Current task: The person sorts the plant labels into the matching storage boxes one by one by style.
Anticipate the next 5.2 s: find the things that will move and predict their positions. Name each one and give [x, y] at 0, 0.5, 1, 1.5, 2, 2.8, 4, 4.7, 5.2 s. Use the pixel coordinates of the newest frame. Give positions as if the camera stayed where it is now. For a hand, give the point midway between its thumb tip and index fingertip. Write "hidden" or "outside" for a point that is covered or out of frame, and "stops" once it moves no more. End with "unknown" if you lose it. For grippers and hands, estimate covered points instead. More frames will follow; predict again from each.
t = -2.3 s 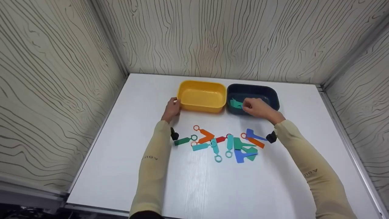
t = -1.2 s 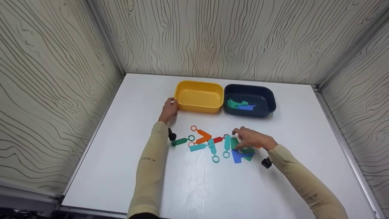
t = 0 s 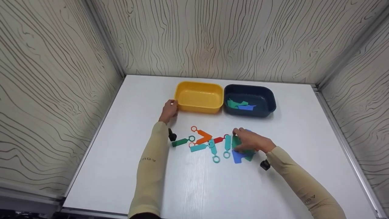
green T-shaped plant label: [236, 142] [238, 134] [241, 117] [245, 104] [249, 95] [247, 105] stops
right hand: [237, 148] [240, 139] [243, 124] [249, 110] [252, 101] [254, 102] [245, 144] [240, 159] [237, 162]

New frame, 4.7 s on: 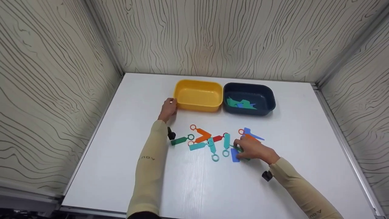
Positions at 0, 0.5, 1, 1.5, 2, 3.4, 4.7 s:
blue T-shaped plant label: [235, 156] [235, 156] [234, 157] [233, 156] [233, 149] [253, 96] [252, 101]
right hand: [239, 157] [236, 160] [236, 161] [234, 159] [236, 154] [259, 100] [264, 94]

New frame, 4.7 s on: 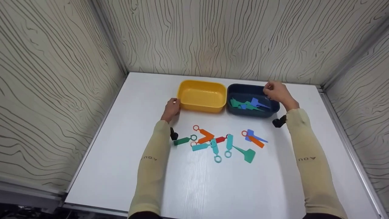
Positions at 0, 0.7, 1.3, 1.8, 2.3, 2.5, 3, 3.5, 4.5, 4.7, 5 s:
green T-shaped plant label: [247, 154] [247, 154] [247, 154] [247, 154] [247, 154] [247, 158] [248, 158] [248, 157] [255, 129] [257, 122] [258, 113]
right hand: [269, 95] [261, 112] [255, 133] [247, 146] [241, 154] [241, 155] [243, 155] [243, 154] [251, 127] [253, 119] [256, 109]

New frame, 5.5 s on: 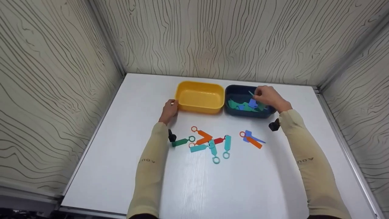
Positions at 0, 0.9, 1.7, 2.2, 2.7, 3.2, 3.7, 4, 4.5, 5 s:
blue T-shaped plant label: [249, 135] [249, 135] [249, 135] [249, 135] [249, 135] [250, 135] [250, 135] [251, 133] [250, 132] [251, 125]
right hand: [259, 102] [260, 100] [256, 119] [260, 135] [262, 143] [264, 146] [264, 147] [263, 146] [263, 145] [263, 137]

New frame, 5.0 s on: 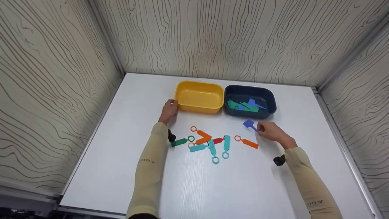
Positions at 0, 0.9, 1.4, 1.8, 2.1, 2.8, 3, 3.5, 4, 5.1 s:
blue T-shaped plant label: [250, 125] [245, 102] [244, 95] [245, 104] stops
left hand: [181, 107] [181, 107] [181, 107] [181, 107] [181, 106] [181, 107] [182, 107] [181, 109] [183, 113] [191, 132]
right hand: [262, 137] [258, 114] [258, 106] [258, 106] [259, 108] [255, 115] [255, 117] [262, 118] [273, 118] [280, 115]

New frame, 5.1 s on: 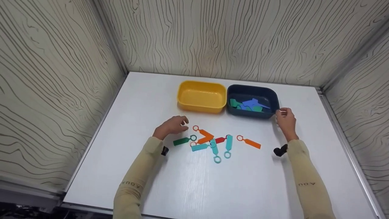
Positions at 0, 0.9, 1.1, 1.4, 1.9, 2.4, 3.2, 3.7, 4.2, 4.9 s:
dark green ring-top plant label: [184, 141] [187, 140] [186, 140] [187, 140] [186, 139] [187, 129] [188, 103] [189, 94] [196, 101] [196, 101]
left hand: [193, 131] [191, 141] [191, 141] [191, 143] [191, 143] [193, 133] [194, 107] [193, 98] [195, 96] [197, 102]

